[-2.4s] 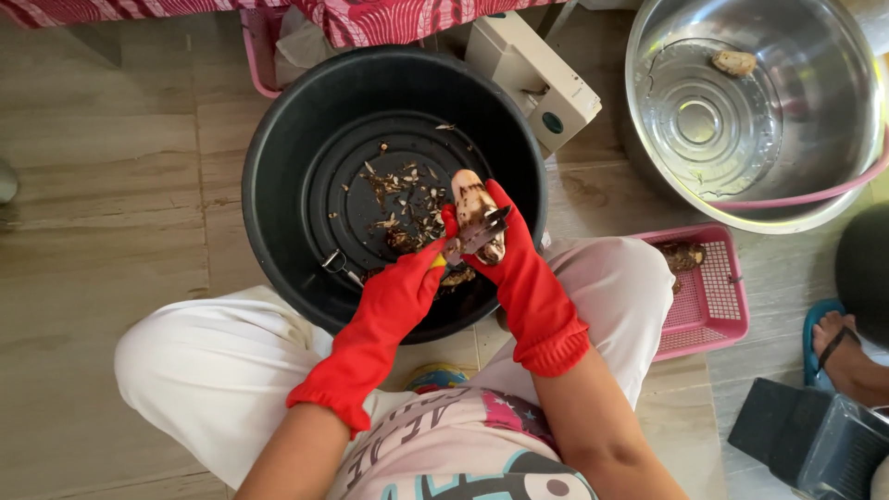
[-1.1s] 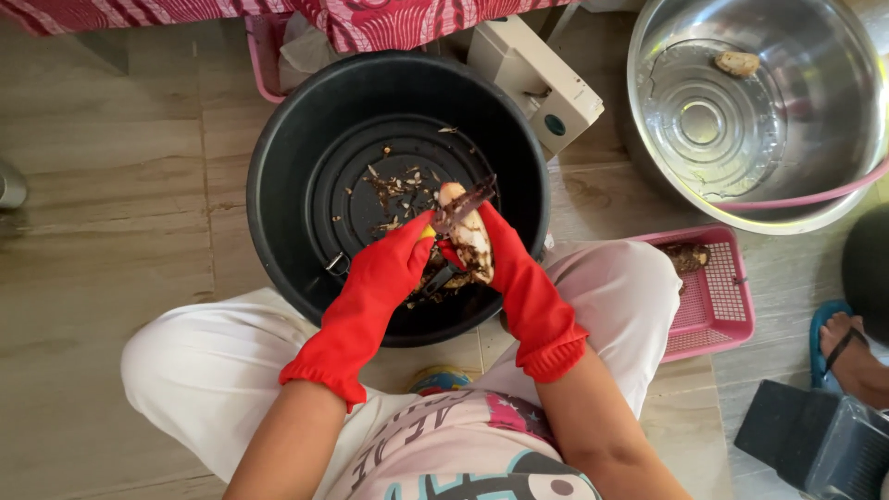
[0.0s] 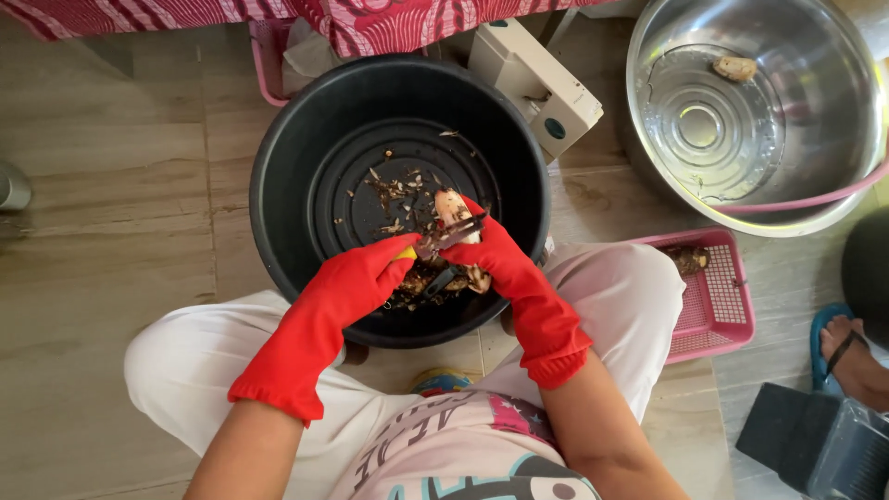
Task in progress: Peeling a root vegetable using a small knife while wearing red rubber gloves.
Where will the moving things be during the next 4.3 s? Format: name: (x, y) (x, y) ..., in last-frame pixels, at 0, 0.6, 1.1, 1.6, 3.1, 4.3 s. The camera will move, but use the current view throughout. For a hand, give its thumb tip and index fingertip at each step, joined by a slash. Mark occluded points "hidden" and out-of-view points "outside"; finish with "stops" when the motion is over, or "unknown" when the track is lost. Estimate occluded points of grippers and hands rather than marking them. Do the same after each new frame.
small yellow-handled knife: (436, 243) (427, 227) (393, 204) (440, 241) (442, 211) (431, 243)
left hand: (407, 264)/(415, 236) (419, 245)/(397, 221) (381, 227)/(373, 208) (415, 264)/(414, 235) (431, 231)/(427, 221) (407, 273)/(409, 242)
right hand: (447, 239)/(452, 199) (432, 256)/(452, 210) (430, 262)/(453, 206) (424, 271)/(442, 208) (458, 259)/(458, 212) (452, 239)/(453, 196)

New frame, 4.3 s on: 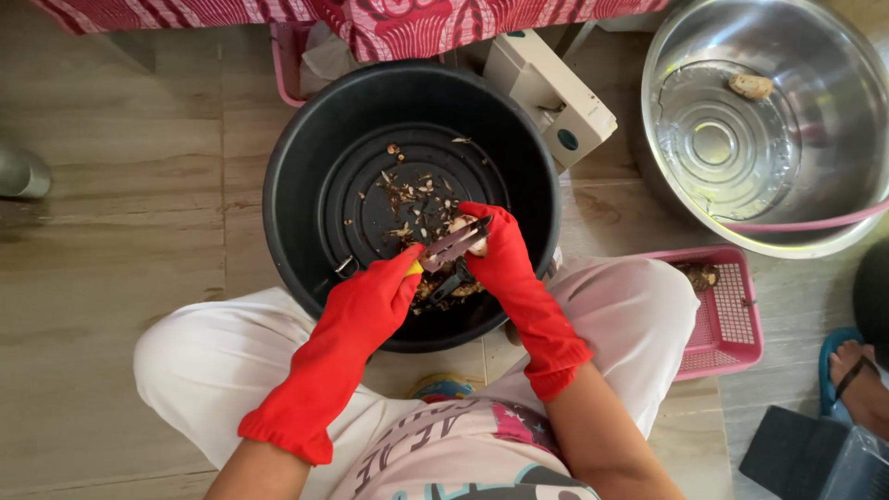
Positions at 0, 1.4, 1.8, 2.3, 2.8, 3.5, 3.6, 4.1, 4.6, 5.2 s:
small yellow-handled knife: (442, 251) (444, 231) (464, 233) (435, 215) (434, 215) (477, 237) (478, 245) (448, 224) (478, 263) (481, 255)
long pale partly peeled root vegetable: (471, 237) (474, 238) (487, 259) (486, 264) (489, 275) (515, 261) (515, 259) (485, 252) (490, 234) (495, 232)
left hand: (417, 281)/(420, 250) (422, 253)/(428, 231) (434, 257)/(439, 228) (419, 240)/(426, 221) (422, 243)/(431, 227) (453, 272)/(457, 240) (455, 279)/(455, 248) (437, 252)/(437, 237) (460, 285)/(454, 261) (460, 273)/(455, 249)
right hand: (463, 249)/(466, 206) (474, 229)/(469, 191) (491, 219)/(463, 214) (494, 232)/(466, 241) (505, 211)/(471, 221) (516, 209)/(476, 193) (555, 211)/(526, 185) (492, 202)/(468, 216) (518, 219)/(484, 217) (531, 228)/(501, 203)

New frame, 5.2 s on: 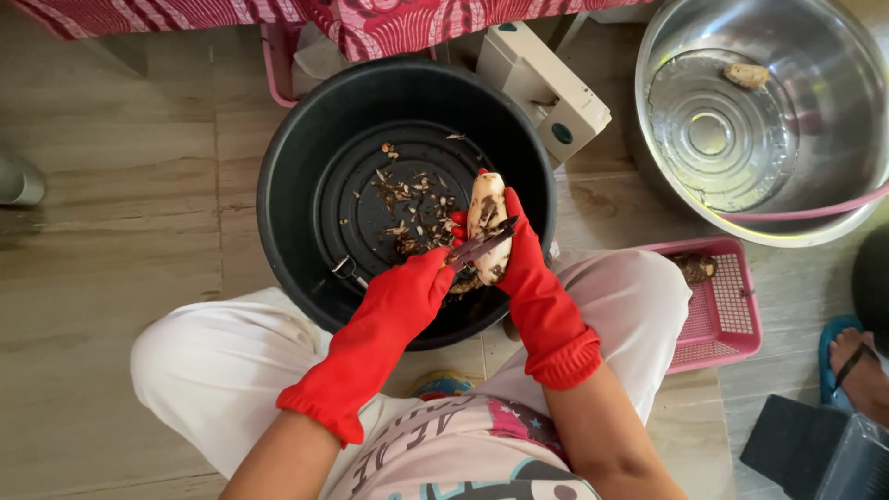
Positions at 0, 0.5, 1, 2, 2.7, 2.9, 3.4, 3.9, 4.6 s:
small yellow-handled knife: (472, 250) (469, 242) (474, 227) (479, 262) (469, 232) (474, 222) (477, 236) (478, 255) (473, 260)
left hand: (452, 269)/(446, 245) (450, 263)/(442, 240) (462, 247)/(450, 222) (456, 283)/(452, 259) (462, 256)/(453, 246) (460, 247)/(448, 226) (466, 259)/(452, 229) (459, 282)/(454, 261) (458, 285)/(451, 266)
right hand: (523, 222)/(493, 197) (551, 217)/(490, 196) (522, 200)/(477, 189) (520, 195)/(476, 204) (510, 194)/(469, 201) (505, 198)/(466, 206) (501, 202)/(464, 208) (527, 208)/(478, 207) (520, 193)/(493, 186)

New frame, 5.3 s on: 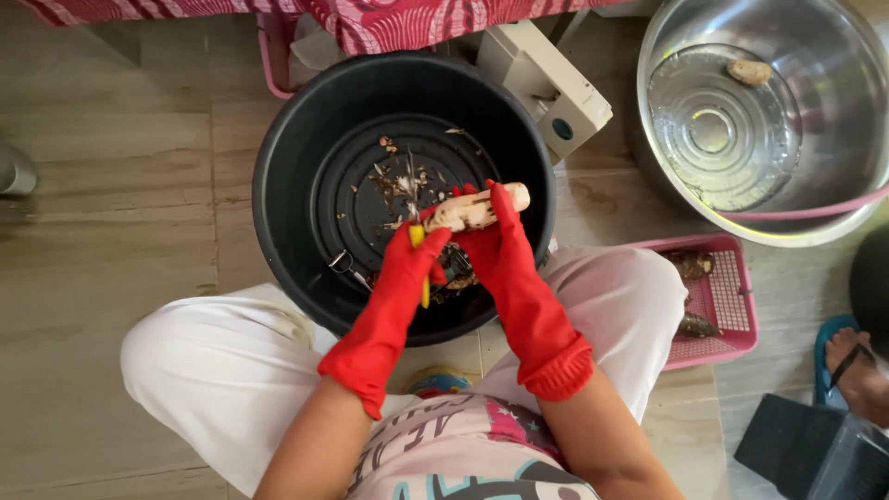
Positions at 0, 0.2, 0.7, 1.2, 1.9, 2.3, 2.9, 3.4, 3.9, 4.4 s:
small yellow-handled knife: (415, 215) (379, 174) (456, 218) (444, 255) (444, 241) (441, 227) (447, 219) (428, 213) (439, 239) (417, 204)
long pale partly peeled root vegetable: (476, 210) (446, 195) (476, 232) (467, 241) (467, 238) (468, 243) (470, 240) (468, 246) (468, 247) (461, 253)
left hand: (446, 229)/(435, 215) (408, 195)/(402, 185) (445, 250)/(429, 238) (424, 281)/(410, 281) (433, 266)/(424, 256) (426, 243)/(421, 232) (442, 239)/(432, 225) (430, 228)/(422, 240) (431, 258)/(426, 245) (420, 217)/(414, 217)
right hand: (505, 194)/(487, 182) (514, 186)/(468, 189) (472, 195)/(434, 223) (475, 205)/(443, 228) (469, 208)/(444, 230) (472, 214)/(449, 237) (472, 211)/(451, 238) (482, 198)/(452, 216) (484, 201)/(453, 223) (477, 205)/(445, 232)

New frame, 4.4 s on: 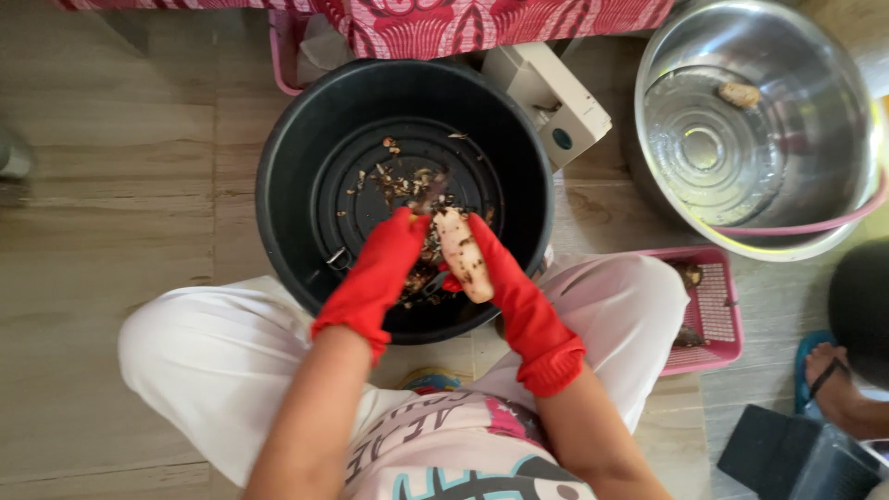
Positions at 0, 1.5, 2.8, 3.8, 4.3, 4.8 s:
small yellow-handled knife: (424, 203) (443, 233) (439, 233) (451, 238) (411, 221) (459, 242)
long pale partly peeled root vegetable: (463, 254) (477, 253) (466, 254) (470, 232) (465, 233) (473, 248)
left hand: (427, 216)/(419, 216) (444, 252)/(438, 238) (430, 255)/(416, 253) (441, 261)/(432, 254) (412, 239)/(407, 254) (447, 266)/(442, 254)
right hand: (480, 208)/(447, 233) (475, 214)/(448, 239) (441, 254)/(452, 223) (451, 234)/(459, 208) (456, 236)/(467, 208) (442, 249)/(457, 220)

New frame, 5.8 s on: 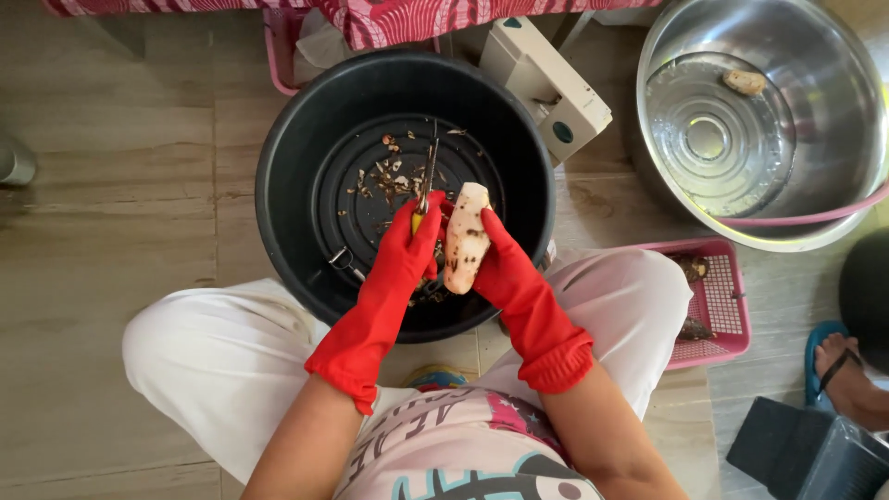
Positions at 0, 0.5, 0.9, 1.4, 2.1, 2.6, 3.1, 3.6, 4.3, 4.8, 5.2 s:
small yellow-handled knife: (422, 201) (435, 205) (446, 236) (445, 235) (410, 199) (471, 272) (471, 270) (461, 251) (472, 240) (439, 218) (473, 276)
long pale partly peeled root vegetable: (465, 237) (475, 237) (472, 248) (468, 242) (469, 245) (479, 234) (482, 232) (479, 238) (481, 237) (484, 238) (492, 225)
left hand: (442, 205)/(433, 192) (426, 221)/(421, 215) (427, 261)/(418, 235) (427, 256)/(420, 234) (404, 223)/(398, 217) (446, 289)/(441, 272) (451, 292)/(445, 276) (447, 273)/(439, 252) (466, 263)/(452, 244) (440, 236)/(434, 232) (454, 302)/(449, 272)
right hand: (478, 184)/(437, 207) (481, 211)/(471, 196) (443, 254)/(451, 199) (438, 253)/(452, 201) (452, 223)/(455, 208) (506, 212)/(497, 195) (493, 207)/(466, 215) (484, 180)/(449, 211) (491, 180)/(447, 206) (503, 181)/(452, 200) (514, 180)/(460, 196)

